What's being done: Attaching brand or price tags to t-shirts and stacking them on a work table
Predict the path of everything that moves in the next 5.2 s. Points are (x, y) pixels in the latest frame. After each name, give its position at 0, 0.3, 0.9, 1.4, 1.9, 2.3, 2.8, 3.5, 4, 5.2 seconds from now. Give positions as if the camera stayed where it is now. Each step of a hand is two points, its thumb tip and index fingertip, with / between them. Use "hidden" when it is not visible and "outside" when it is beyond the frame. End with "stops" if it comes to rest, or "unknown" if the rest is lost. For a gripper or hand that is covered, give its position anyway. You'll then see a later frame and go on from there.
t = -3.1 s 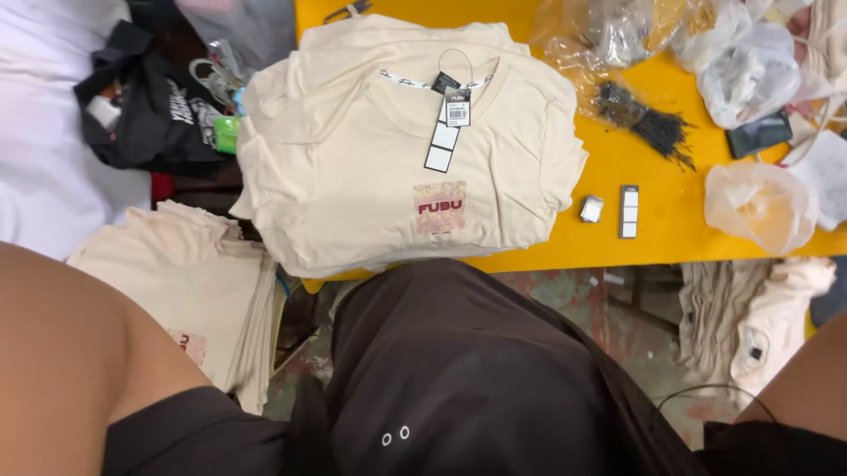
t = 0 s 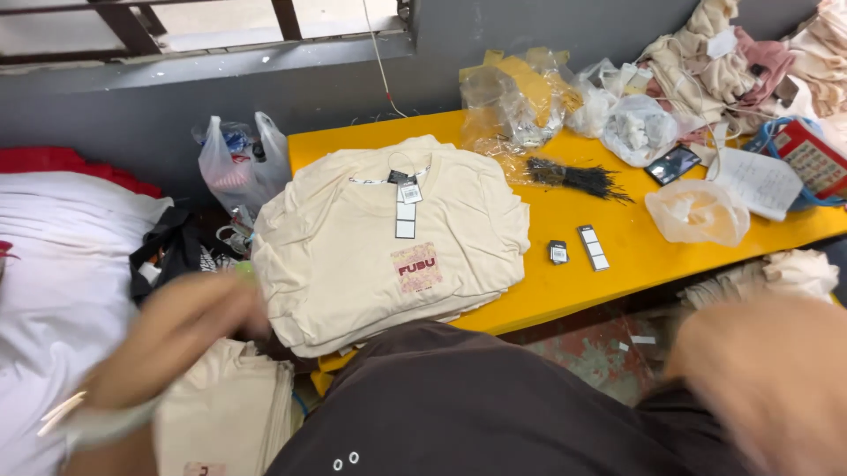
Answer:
long black-and-white hang tag: (593, 247) (593, 247) (593, 247) (593, 247) (608, 252) (602, 237) (582, 229) (590, 215) (546, 215) (365, 250)
small barcode tag: (559, 251) (559, 251) (559, 251) (572, 257) (571, 255) (599, 226) (581, 224) (586, 209) (540, 205) hidden
black string tag fastener: hidden hidden hidden hidden hidden hidden hidden (636, 138) (593, 151) hidden
left hand: (247, 301)/(261, 332) (348, 319)/(346, 317) (495, 310)/(490, 308) (579, 256)/(562, 237) (574, 248)/(569, 246) (602, 219)/(598, 216) (585, 216)/(577, 212) (592, 202)/(588, 190) (542, 199)/(538, 187) (421, 251)/(422, 254)
right hand: (558, 64)/(500, 60) (449, 281)/(447, 278) (560, 261)/(572, 249) (579, 255)/(578, 257) (601, 242)/(605, 227) (618, 202)/(615, 200) (610, 163)/(611, 162) (640, 132)/(645, 134) (595, 151)/(592, 144) (430, 260)/(423, 258)

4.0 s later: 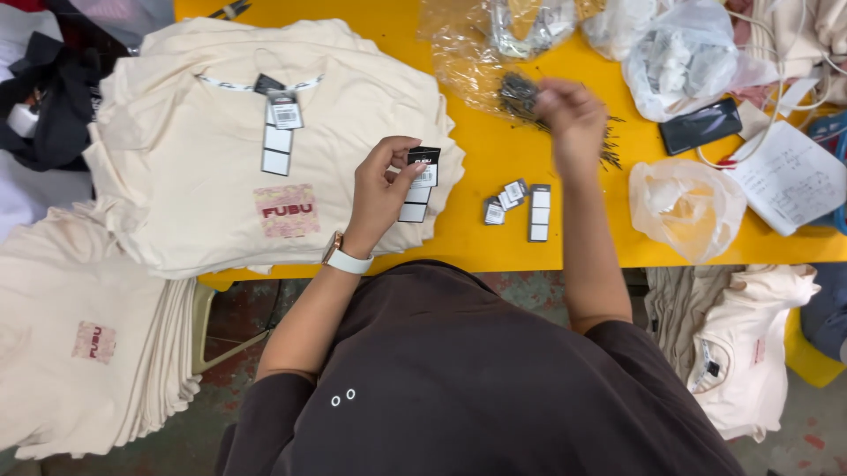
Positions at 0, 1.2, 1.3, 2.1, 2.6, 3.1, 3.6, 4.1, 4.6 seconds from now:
cream FUBU t-shirt: (275, 172) (275, 172) (275, 172) (294, 174) (293, 179) (272, 176) (348, 230) (364, 237) (337, 266)
long black-and-white hang tag: (418, 188) (199, 191) (194, 198) (178, 321) (189, 278) (166, 285) (113, 171) (187, 167) hidden
black string tag fastener: (540, 95) hidden hidden (168, 271) (185, 253) (144, 232) (79, 200) hidden hidden
left hand: (422, 164)/(420, 146) (229, 208)/(235, 211) (223, 209)/(233, 211) (153, 306)/(128, 281) (160, 273)/(139, 268) (127, 285)/(107, 283) (58, 206)/(32, 208) (128, 200)/(139, 202) (237, 322)/(238, 324)
right hand: (542, 96)/(542, 84) (283, 200)/(277, 195) (283, 203)/(277, 201) (401, 245)/(414, 241) (405, 245)/(425, 232) (430, 204)/(444, 185) (476, 317)/(485, 305) (459, 339)/(468, 337) (488, 295)/(490, 289)

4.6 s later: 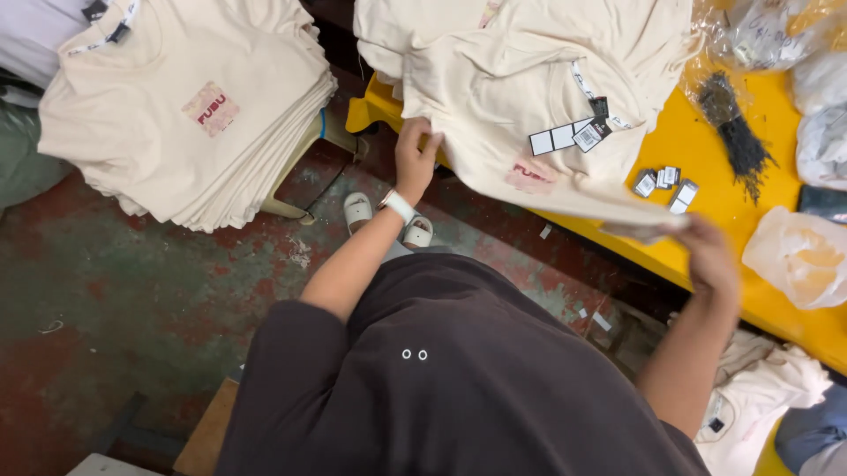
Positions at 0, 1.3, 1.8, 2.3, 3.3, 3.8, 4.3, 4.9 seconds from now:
cream FUBU t-shirt: (529, 139) (324, 272) (339, 261) (235, 193) (172, 79) stops
long black-and-white hang tag: hidden outside outside outside outside outside outside (514, 24)
small barcode tag: hidden outside outside outside outside outside outside (542, 9)
left hand: (440, 131)/(433, 136) (221, 347)/(221, 344) (229, 339)/(236, 330) (19, 355)/(33, 342) (234, 207)/(226, 195) outside outside outside
right hand: (665, 226)/(670, 221) (395, 188)/(387, 178) (412, 157)/(398, 164) (342, 15)/(335, 22) (332, 156)/(337, 140) (494, 90)/(498, 86) outside outside

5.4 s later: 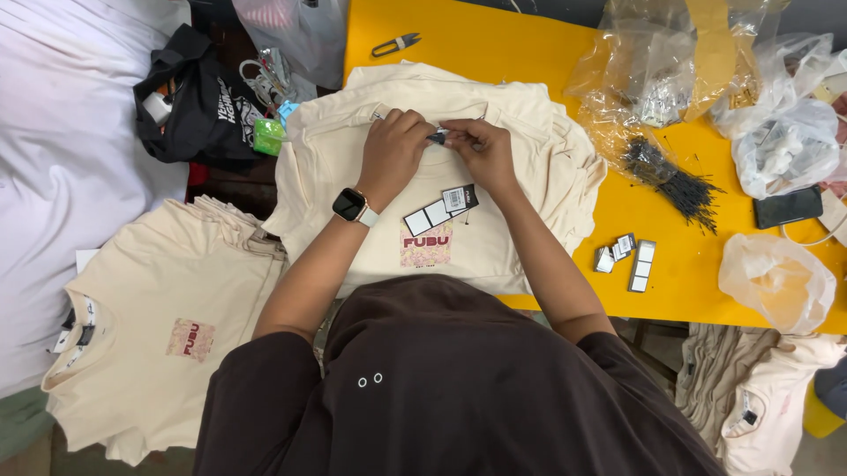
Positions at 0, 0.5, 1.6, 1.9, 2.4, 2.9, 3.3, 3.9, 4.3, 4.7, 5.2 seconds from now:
long black-and-white hang tag: (438, 212) (459, 194) (413, 189) (412, 189) (409, 188) (414, 186) (420, 192) stops
small barcode tag: (459, 198) (462, 193) (418, 168) (417, 167) (415, 165) (420, 167) (430, 179) stops
black string tag fastener: (470, 192) (454, 150) (411, 137) (407, 134) (405, 131) (414, 124) (401, 118) (405, 128) stops
black thread snips: (396, 45) (396, 45) (396, 45) (396, 45) (396, 45) (396, 45) (397, 39) (375, 97) (382, 116) (402, 120) (388, 85)
left hand: (428, 140)/(434, 134) (466, 221)/(473, 222) (410, 141)/(408, 136) (409, 141)/(406, 136) (405, 139)/(405, 135) (417, 138)/(417, 137) (410, 34)/(383, 8) (385, 104)/(382, 83) (388, 125)/(381, 104) (398, 125)/(402, 111) (391, 92)/(391, 77)
right hand: (444, 141)/(443, 124) (447, 144)/(434, 111) (423, 131)/(420, 133) (416, 134)/(416, 135) (415, 134)/(416, 136) (423, 128)/(420, 133) (436, 113)/(427, 120) (409, 127)/(415, 117) (422, 118)/(426, 118) (420, 116)/(423, 117) (426, 120)/(421, 104)

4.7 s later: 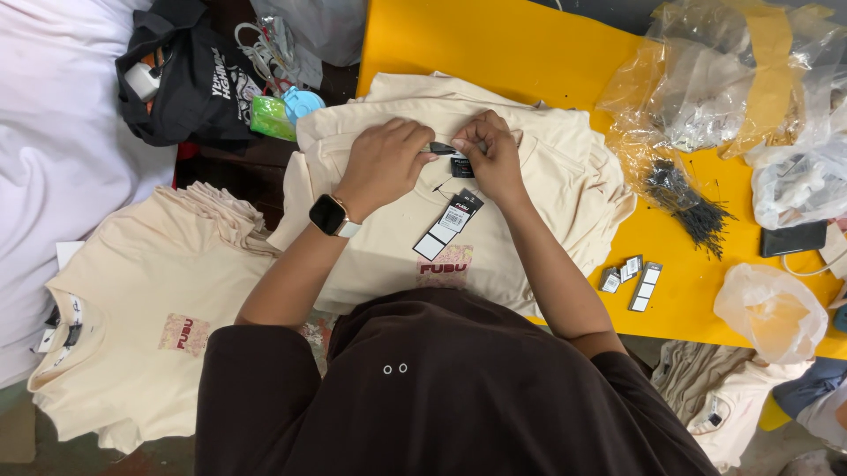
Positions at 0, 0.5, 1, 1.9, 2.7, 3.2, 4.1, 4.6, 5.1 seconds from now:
cream FUBU t-shirt: (450, 231) (450, 231) (450, 231) (450, 231) (451, 219) (469, 349) (406, 418) (395, 424) (408, 413)
black string tag fastener: (443, 186) (443, 186) (443, 186) (443, 186) (440, 212) hidden hidden hidden hidden
black thread snips: (434, 148) (427, 117) (436, 143) (449, 41) hidden hidden hidden hidden hidden
left hand: (430, 155)/(435, 139) (431, 128)/(431, 109) (433, 152)/(431, 138) (432, 36)/(438, 16) (300, 276)/(294, 274) (293, 390)/(276, 393) (313, 458)/(317, 455) outside outside
right hand: (452, 142)/(456, 142) (462, 154)/(459, 138) (457, 139)/(460, 144) (555, 288)/(567, 294) (552, 273)/(559, 280) (631, 332)/(649, 340) (502, 395)/(503, 388) (488, 407)/(490, 407) (509, 363)/(515, 353)

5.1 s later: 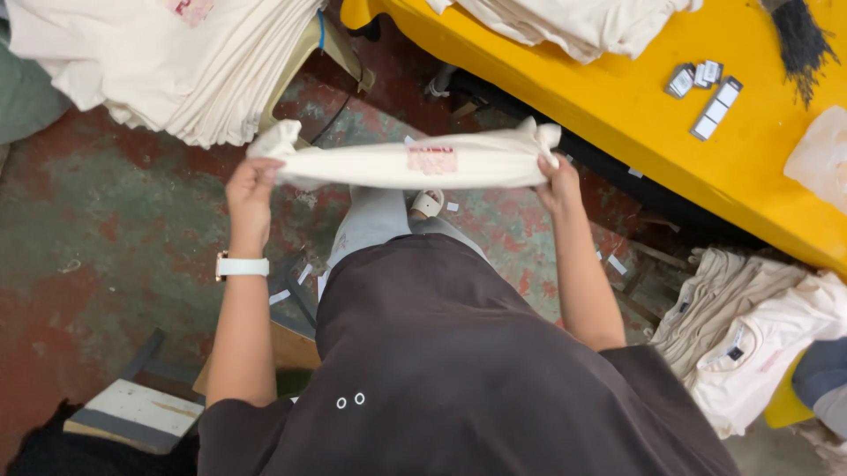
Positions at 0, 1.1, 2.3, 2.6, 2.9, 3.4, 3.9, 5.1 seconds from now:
cream FUBU t-shirt: (408, 159) (365, 197) outside outside stops
left hand: (273, 163)/(280, 157) (215, 178)/(216, 173) (48, 98)/(40, 85) (177, 89)/(178, 80) outside outside outside (697, 51)/(691, 59)
right hand: (534, 155)/(542, 151) (491, 141)/(488, 128) outside outside outside outside (304, 19)/(321, 25) (702, 58)/(718, 63)

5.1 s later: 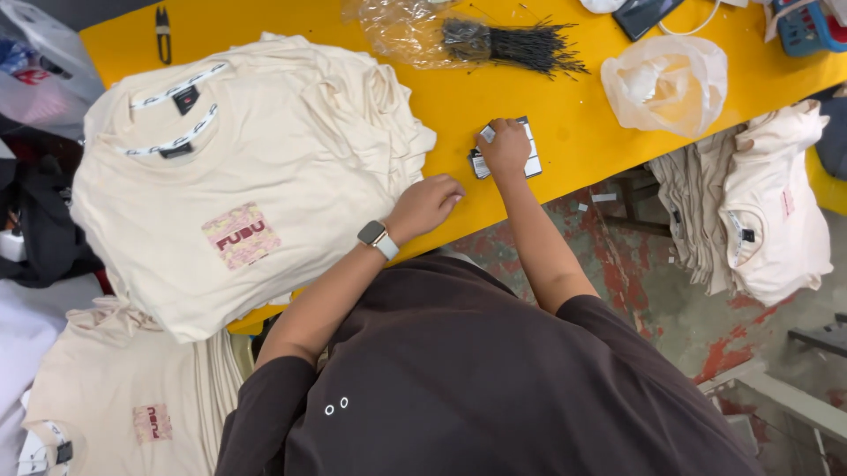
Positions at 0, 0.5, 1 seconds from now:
small barcode tag: (487, 135) (467, 152) (490, 162)
left hand: (459, 195)/(462, 195) (471, 140)/(464, 139) (496, 153)/(494, 149)
right hand: (479, 137)/(493, 128) (519, 121)/(525, 117) (544, 122)/(543, 111)

